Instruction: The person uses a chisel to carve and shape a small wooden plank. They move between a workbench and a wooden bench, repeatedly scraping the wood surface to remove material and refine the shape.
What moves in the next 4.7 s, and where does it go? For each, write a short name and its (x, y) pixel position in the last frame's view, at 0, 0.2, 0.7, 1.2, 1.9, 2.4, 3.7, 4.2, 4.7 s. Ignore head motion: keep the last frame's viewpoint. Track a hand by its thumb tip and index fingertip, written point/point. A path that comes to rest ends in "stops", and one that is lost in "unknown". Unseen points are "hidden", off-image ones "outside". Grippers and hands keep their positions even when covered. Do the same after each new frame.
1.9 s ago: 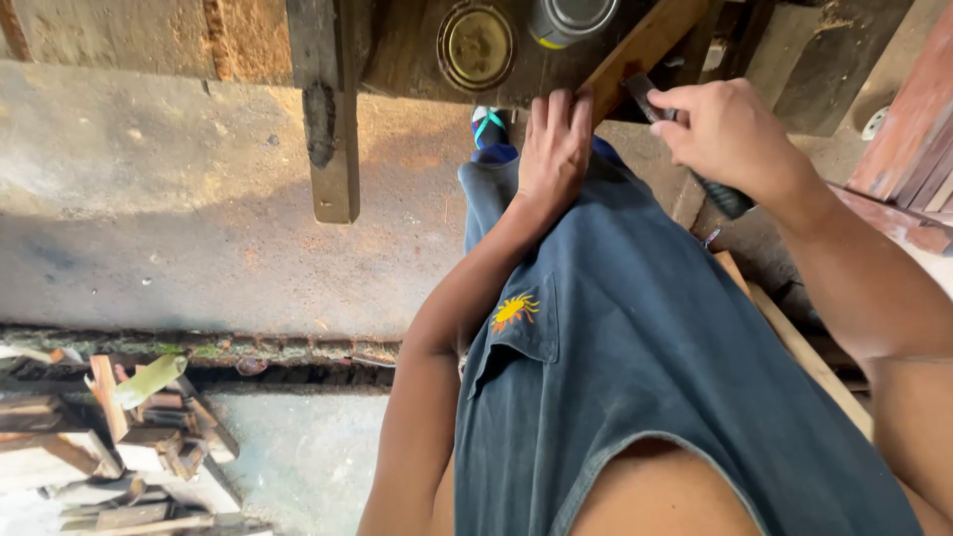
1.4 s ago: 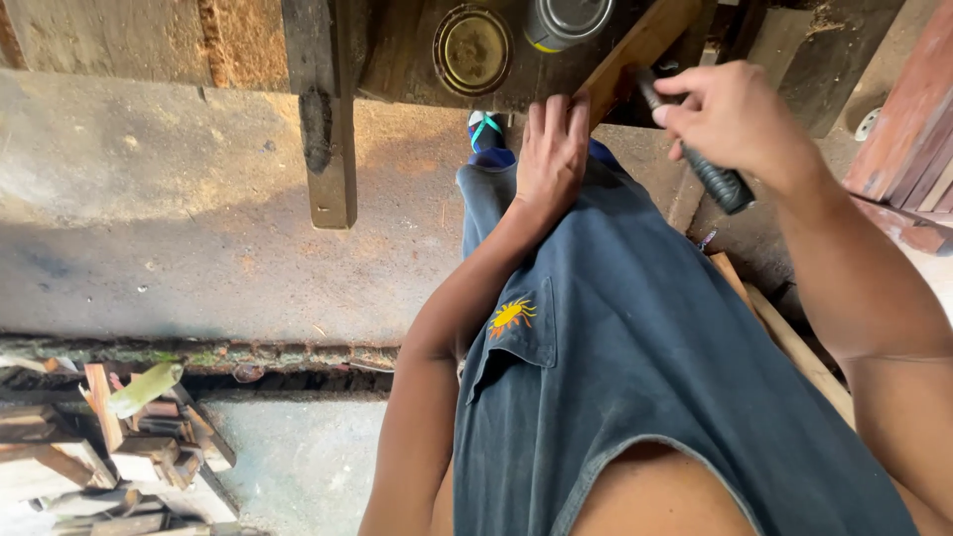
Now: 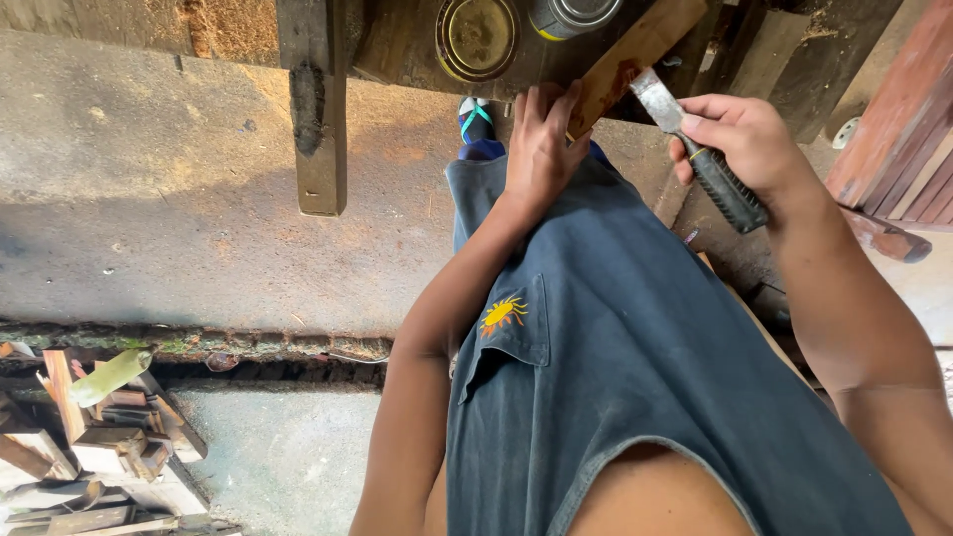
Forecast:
small light wooden plank with brown paste: (631, 60) (631, 56) (634, 65) (633, 59) (635, 57) (636, 52) (633, 74) (631, 84) (638, 78)
black-handled chisel: (697, 149) (709, 150) (675, 155) (684, 158) (694, 135) (684, 152) (666, 149) (705, 179) (674, 134)
left hand: (586, 135)/(573, 82) (585, 133)/(573, 81) (585, 137)/(575, 87) (585, 136)/(576, 85) (581, 126)/(584, 88) (578, 116)/(585, 80) (601, 143)/(582, 107) (602, 149)/(577, 111) (601, 153)/(582, 117)
right hand: (680, 124)/(665, 117) (692, 126)/(671, 118) (658, 143)/(648, 114) (660, 143)/(649, 116) (665, 114)/(659, 92) (657, 129)/(652, 111) (653, 158)/(659, 128) (710, 172)/(690, 142) (668, 129)/(671, 111)

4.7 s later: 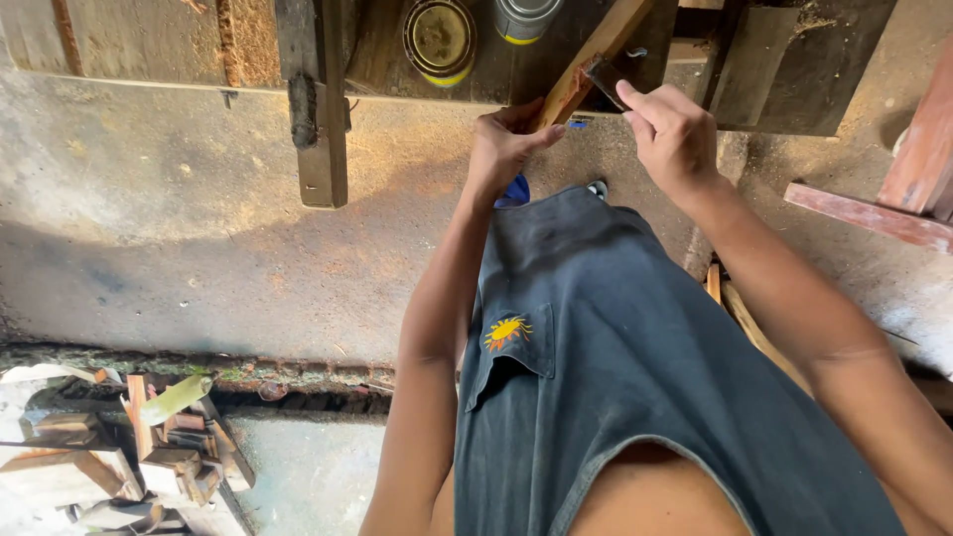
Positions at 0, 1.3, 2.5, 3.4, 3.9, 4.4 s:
small light wooden plank with brown paste: (590, 60) (595, 62) outside outside outside outside
black-handled chisel: (633, 109) (671, 172) (832, 418) outside hidden hidden
left hand: (562, 131)/(548, 105) (566, 123)/(538, 103) (950, 245)/(945, 224) outside outside outside
right hand: (629, 106)/(623, 85) (660, 155)/(647, 142) (844, 406)/(834, 402) outside unknown

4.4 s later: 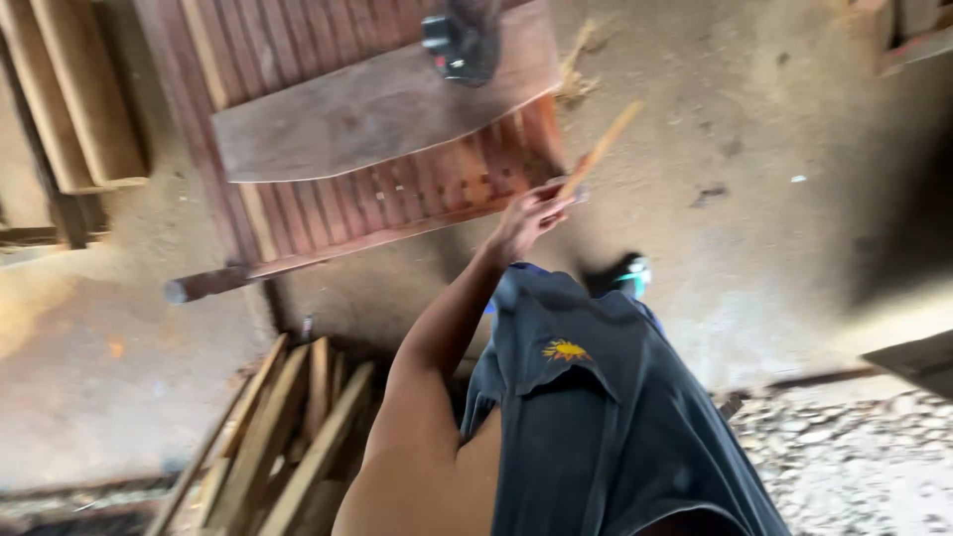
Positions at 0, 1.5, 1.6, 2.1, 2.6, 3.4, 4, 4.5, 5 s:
small light wooden plank with brown paste: (599, 152) outside outside outside outside outside outside outside outside
left hand: (567, 199)/(564, 185) outside outside outside outside outside outside outside outside
right hand: (719, 493)/(708, 515) outside outside outside outside outside outside outside outside

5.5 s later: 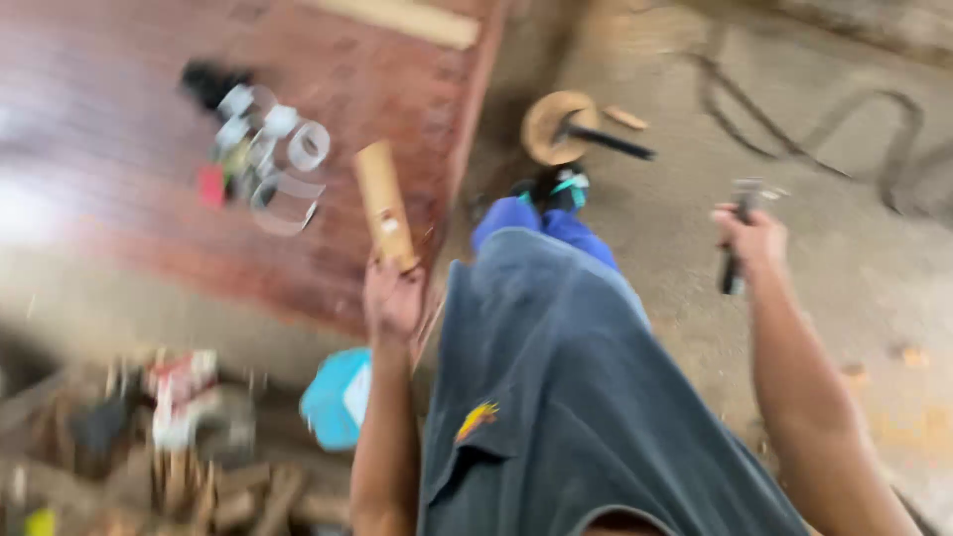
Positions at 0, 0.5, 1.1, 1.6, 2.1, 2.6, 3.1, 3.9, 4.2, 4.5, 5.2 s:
small light wooden plank with brown paste: (386, 205) (215, 116) outside outside outside outside outside outside outside outside outside
black-handled chisel: (739, 238) (732, 308) (586, 174) (485, 66) (448, 50) (438, 18) (442, 7) (433, 7) (425, 22) (431, 36) (433, 33)
left hand: (397, 277)/(386, 263) (281, 192)/(278, 188) outside outside outside outside outside outside outside outside (401, 2)/(410, 0)
right hand: (715, 216)/(721, 210) (710, 288)/(711, 289) (580, 153)/(576, 158) (478, 59)/(480, 55) (448, 53)/(442, 41) (434, 21)/outside (440, 18)/outside (426, 17)/outside (421, 25)/(418, 8) (426, 41)/(421, 22) (431, 36)/(441, 20)

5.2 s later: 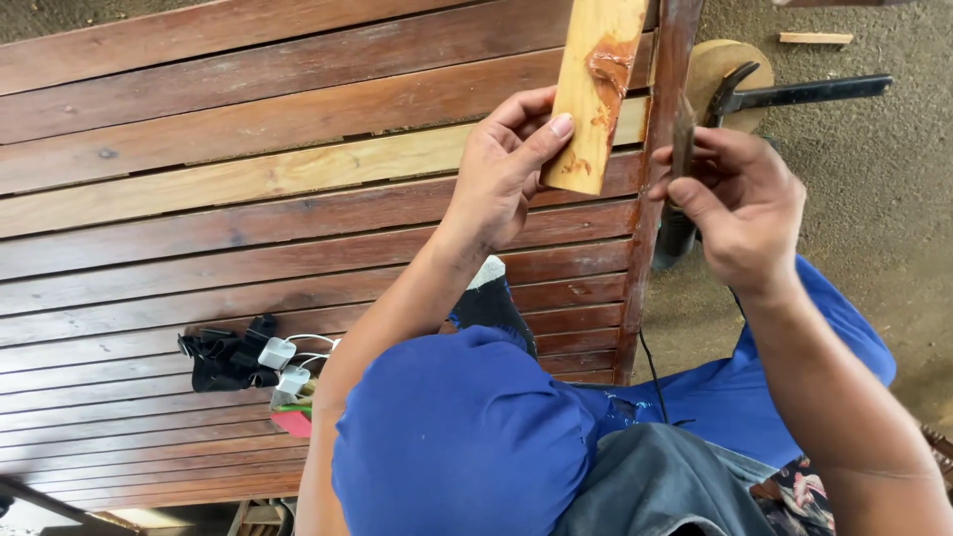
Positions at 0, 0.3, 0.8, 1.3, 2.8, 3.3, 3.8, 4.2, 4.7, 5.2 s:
small light wooden plank with brown paste: (599, 77) (606, 78) (602, 89) (598, 70) (592, 70) (547, 52) (544, 52) (540, 50) (501, 33) (503, 36)
black-handled chisel: (677, 179) (676, 177) (671, 185) (670, 193) (712, 167) (721, 154) (783, 16) (764, 13) (768, 47) (745, 15)
left hand: (566, 127)/(566, 95) (570, 129)/(573, 100) (565, 137)/(570, 103) (574, 135)/(557, 90) (574, 125)/(555, 79) (545, 104)/(516, 52) (537, 106)/(510, 59) (534, 106)/(507, 60) (501, 75)/(483, 43) (500, 85)/(483, 53)
right hand: (672, 187)/(693, 141) (635, 178)/(685, 136) (642, 173)/(663, 167) (641, 185)/(656, 137) (679, 162)/(662, 147) (717, 132)/(701, 107) (743, 25)/(719, 17) (746, 20)/(716, 8) (724, 50)/(708, 38) (733, 25)/(709, 5)

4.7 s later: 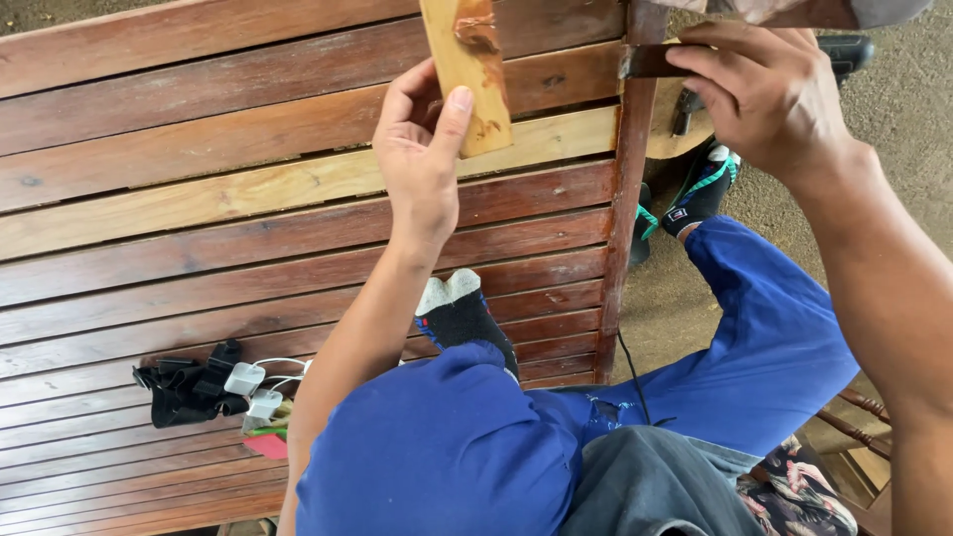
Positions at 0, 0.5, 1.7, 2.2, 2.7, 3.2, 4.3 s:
small light wooden plank with brown paste: (463, 52) (465, 55) (498, 67) (517, 69) (521, 75) (536, 85) (497, 73)
black-handled chisel: (737, 60) (712, 25) (760, 35) (667, 136) (635, 168) (638, 184) (729, 97)
left hand: (465, 97)/(444, 62) (465, 107)/(445, 72) (496, 126)/(473, 86) (508, 135)/(487, 93) (516, 139)/(499, 99) (515, 136)/(507, 103) (495, 130)/(467, 86)
right hand: (694, 62)/(677, 50) (701, 34)/(677, 14) (689, 36)/(663, 16) (642, 138)/(639, 101) (612, 173)/(606, 139) (613, 188)/(610, 164) (698, 104)/(696, 73)

